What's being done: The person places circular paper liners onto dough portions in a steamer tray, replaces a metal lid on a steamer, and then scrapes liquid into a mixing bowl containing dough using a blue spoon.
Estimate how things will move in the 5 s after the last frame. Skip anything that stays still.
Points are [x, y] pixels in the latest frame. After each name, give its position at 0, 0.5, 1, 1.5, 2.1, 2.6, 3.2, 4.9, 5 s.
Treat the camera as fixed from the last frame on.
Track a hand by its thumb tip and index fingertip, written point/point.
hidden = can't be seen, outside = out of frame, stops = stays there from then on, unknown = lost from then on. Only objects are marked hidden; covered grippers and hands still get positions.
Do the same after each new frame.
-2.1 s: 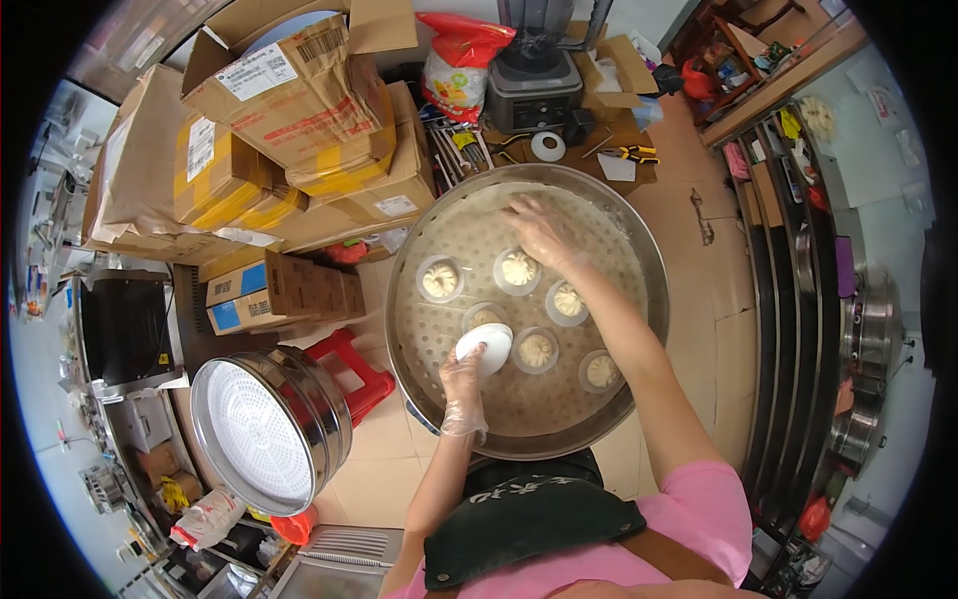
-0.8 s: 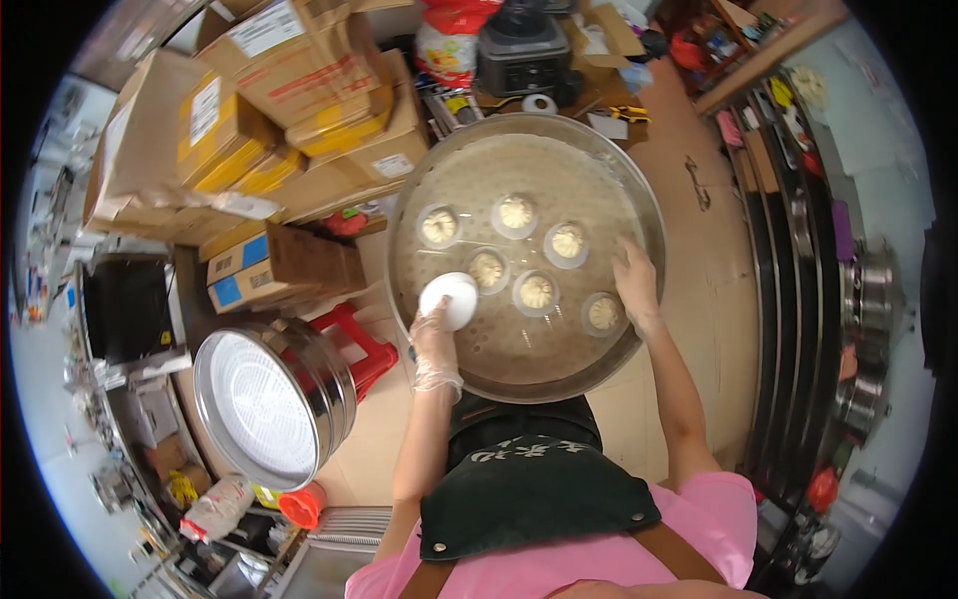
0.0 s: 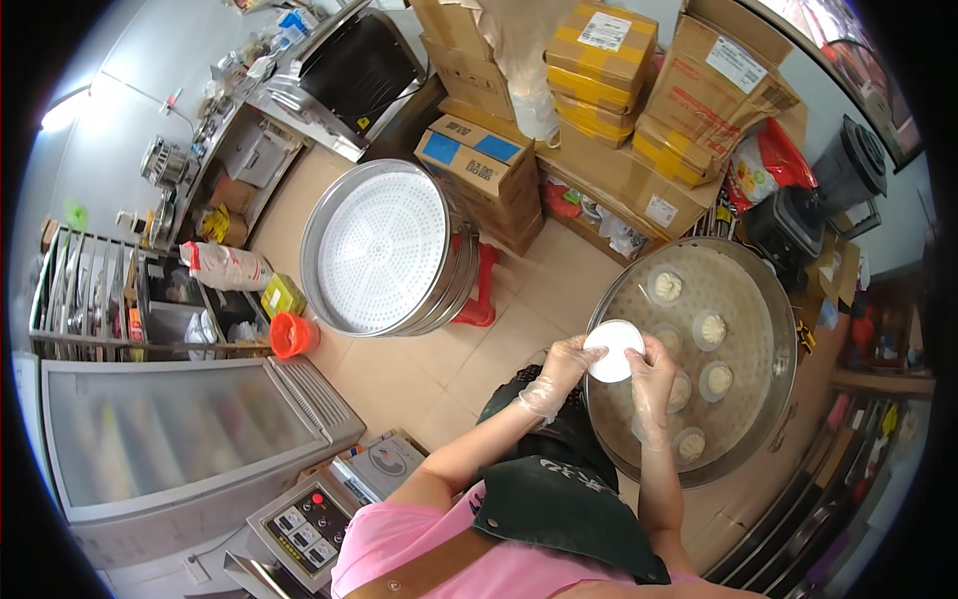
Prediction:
stack of white round paper liners: [614, 350] [413, 268] hidden hidden hidden hidden hidden hidden hidden
pleated dough bun on paper liner: [690, 445] [690, 445] [690, 445] [695, 446] [698, 448] [700, 448] [705, 438] [722, 437] [722, 433]
left hand: [606, 350]/[607, 344] [414, 273]/[413, 272] [423, 236]/[395, 227] [587, 345]/[591, 332] [595, 341]/[600, 335] [593, 317]/[582, 312] [571, 343]/[573, 332] [661, 242]/[663, 229] [660, 248]/[657, 227]
right hand: [629, 352]/[635, 337] [677, 376]/[681, 366] [708, 471]/[717, 469] [654, 464]/[654, 462] [662, 461]/[657, 450] [715, 479]/[707, 456] [697, 437]/[709, 444] [753, 439]/[748, 445] [752, 438]/[753, 442]

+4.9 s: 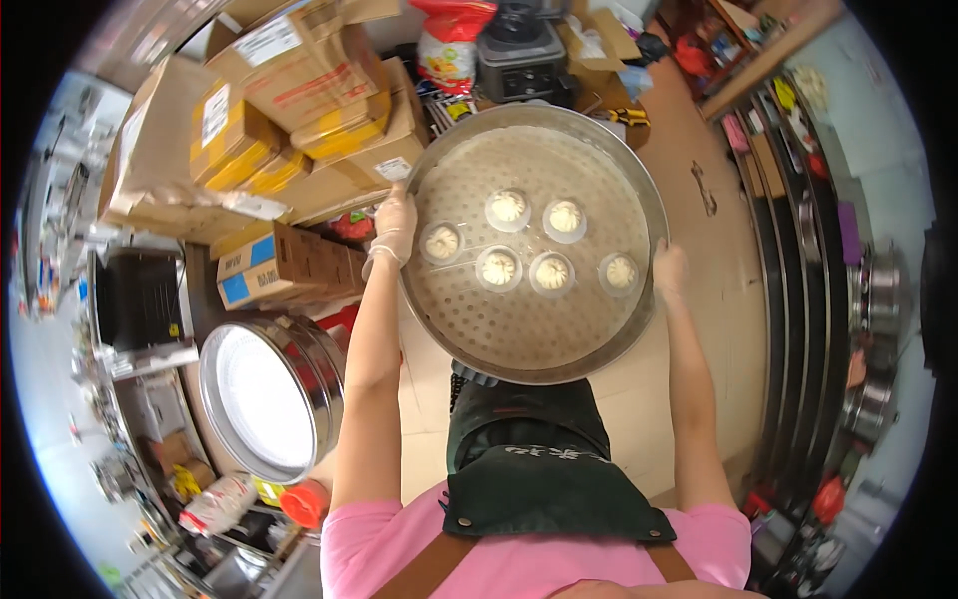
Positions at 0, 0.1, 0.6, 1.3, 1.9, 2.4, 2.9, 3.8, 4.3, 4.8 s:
round metal steamer tray with six buns: [533, 244] [523, 244] [520, 248] [649, 246] [724, 327] [639, 262] [537, 238] [524, 244] stops
pleated dough bun on paper liner: [507, 208] [498, 211] [494, 212] [649, 200] [740, 294] [641, 217] [513, 199] [496, 199] [495, 170] [500, 165]
pleated dough bun on paper liner: [563, 219] [555, 219] [552, 220] [685, 244] [743, 345] [674, 259] [568, 214] [556, 221] [554, 170] [558, 167]
pleated dough bun on paper liner: [498, 268] [492, 271] [491, 273] [618, 249] [700, 311] [606, 264] [507, 257] [499, 269] [494, 277] [480, 271]
pleated dough bun on paper liner: [551, 273] [544, 274] [543, 276] [656, 283] [707, 358] [642, 297] [559, 267] [544, 272] stops
pleated dough bun on paper liner: [620, 273] [612, 272] [606, 274] [700, 318] [716, 411] [684, 333] [615, 276] [614, 271] stops
left hand: [402, 198]/[397, 186] [400, 206]/[386, 193] [483, 360]/[448, 357] [569, 337]/[530, 307] [641, 341]/[622, 303] [556, 348]/[521, 317] [493, 353]/[458, 344] [525, 216]/[500, 189] [513, 174]/[502, 158] [505, 283]/[498, 246]
right hand: [657, 239]/[661, 247] [654, 241]/[661, 240] [604, 182]/[617, 149] [759, 255]/[757, 251] [781, 390]/[779, 387] [747, 275]/[746, 274] [657, 181]/[655, 178] [552, 239]/[551, 202] [551, 180]/[552, 161] [539, 285]/[534, 253]

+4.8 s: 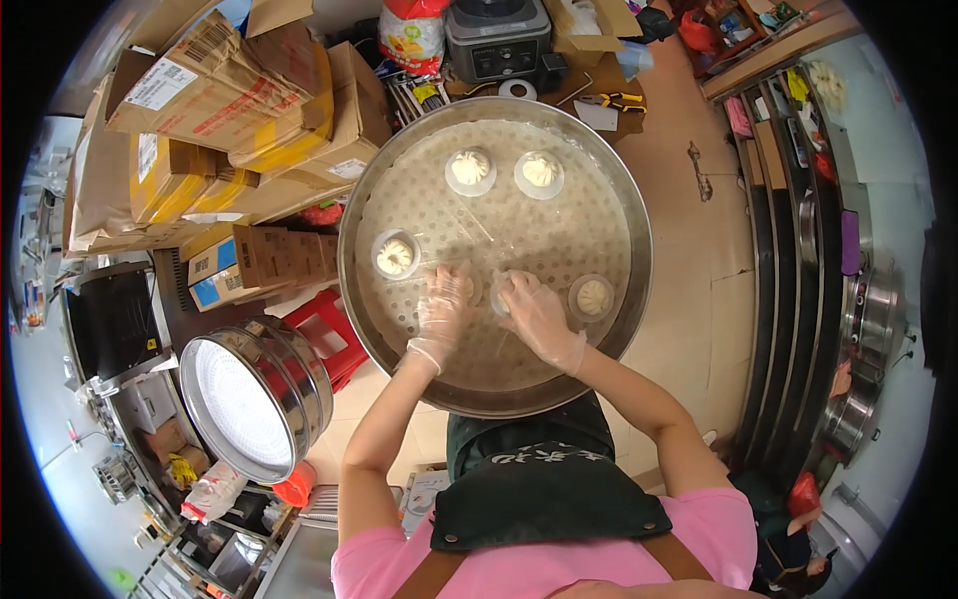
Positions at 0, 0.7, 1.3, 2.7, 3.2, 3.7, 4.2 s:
large steel steamer lid: hidden hidden hidden [894, 324] [894, 324] [883, 317] [906, 355]
pleated dough bun on paper liner: [445, 289] [485, 340] [486, 339] hidden hidden hidden hidden
pleated dough bun on paper liner: [509, 295] [500, 268] [495, 276] stops
left hand: [472, 299]/[465, 260] [490, 354]/[495, 337] [487, 349]/[501, 333] [772, 224]/[780, 213] [820, 224]/[827, 216] [822, 265]/[826, 255] [820, 276]/[824, 268]
right hand: [507, 309]/[502, 276] [502, 283]/[498, 257] [585, 297]/[585, 289] [803, 330]/[814, 324] [884, 343]/[890, 350] [899, 319]/[905, 325] [915, 364]/[913, 365]

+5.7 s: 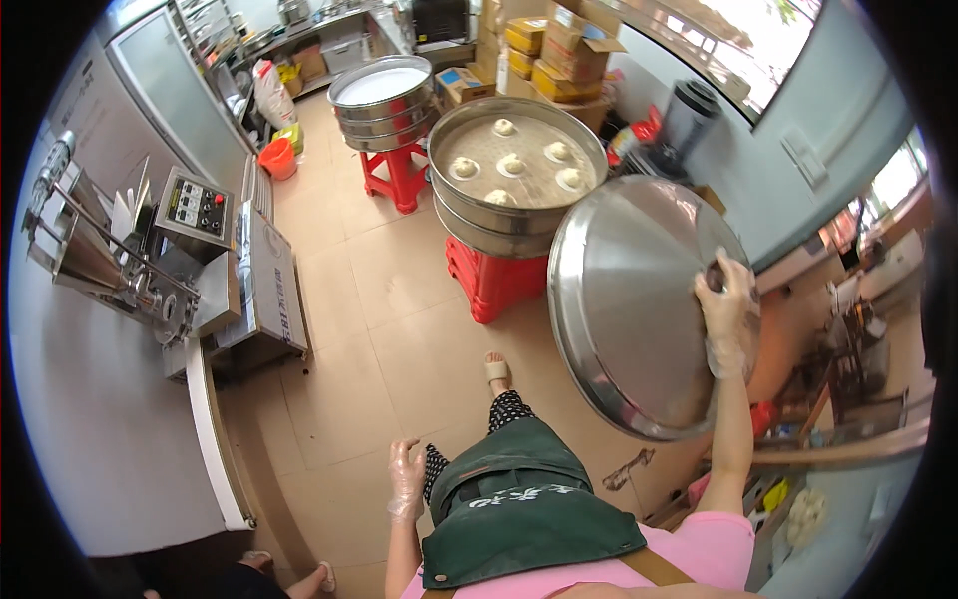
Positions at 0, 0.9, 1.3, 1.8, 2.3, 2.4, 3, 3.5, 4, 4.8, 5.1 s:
large steel steamer lid: [654, 307] [525, 168] [529, 173] [546, 166] [546, 166] [546, 166] hidden hidden hidden hidden hidden
left hand: [421, 454]/[417, 443] [405, 373]/[396, 368] [348, 315]/[344, 309] [294, 238]/[292, 236] [287, 280]/[286, 288] [283, 264]/[283, 272] [264, 139]/[265, 143] [281, 148]/[281, 153] [300, 94]/[299, 98] [320, 81]/[321, 84] [317, 74]/[317, 76]
right hand: [701, 279]/[719, 254] [528, 125]/[538, 109] [535, 131]/[546, 113] [385, 159]/[383, 137] [297, 133]/[296, 127] [288, 126]/[287, 121] [320, 93]/[326, 92] [325, 66]/[328, 68] [370, 76]/[370, 79] [377, 46]/[379, 49] [371, 45]/[372, 47]

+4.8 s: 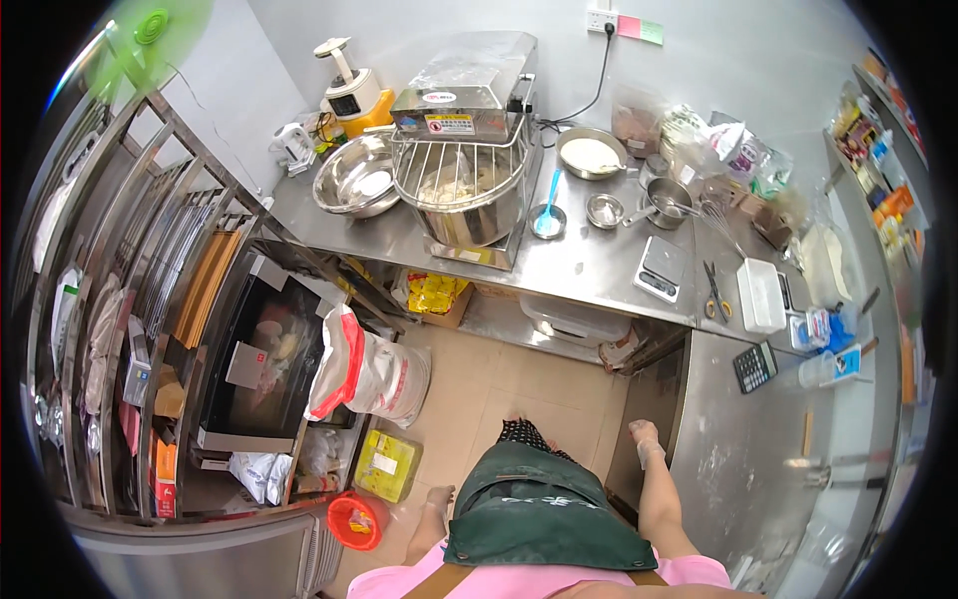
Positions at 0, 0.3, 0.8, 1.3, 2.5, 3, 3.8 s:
left hand: [455, 487]/[455, 491] [462, 439]/[461, 445] [468, 385]/[466, 395] [489, 447]/[493, 452] [489, 423]/[493, 429] [492, 420]/[494, 426] [496, 418]/[499, 424]
right hand: [631, 424]/[631, 425] [625, 410]/[621, 414] [637, 395]/[634, 400] [586, 279]/[586, 294] stops

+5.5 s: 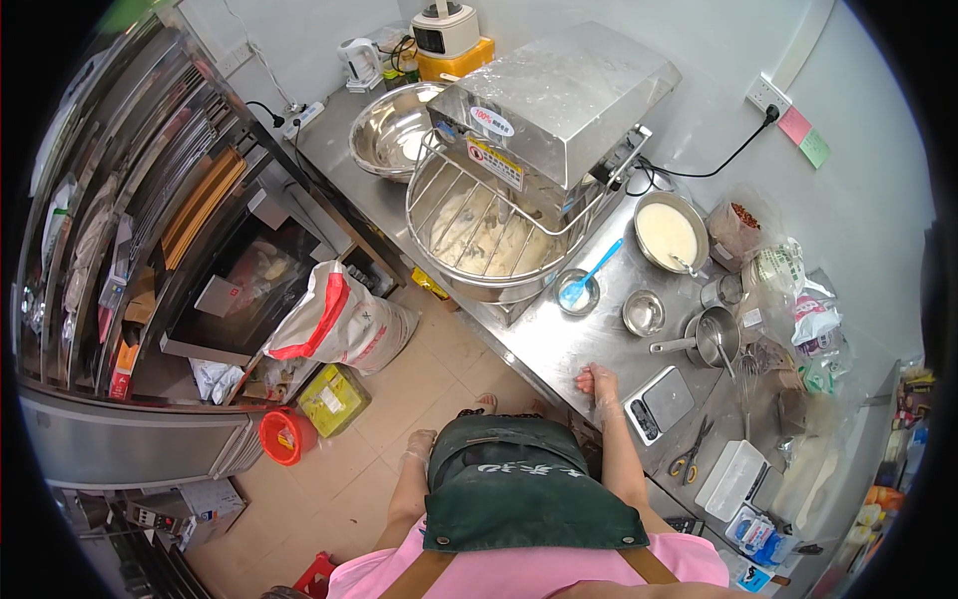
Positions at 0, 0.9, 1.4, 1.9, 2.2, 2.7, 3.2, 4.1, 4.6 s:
left hand: [436, 433]/[435, 437] [437, 431]/[436, 435] [436, 430]/[438, 437] [435, 437]/[437, 443] [433, 433]/[435, 438] [418, 426]/[420, 431] [436, 427]/[438, 430] [537, 339]/[537, 341] [548, 299]/[537, 297]

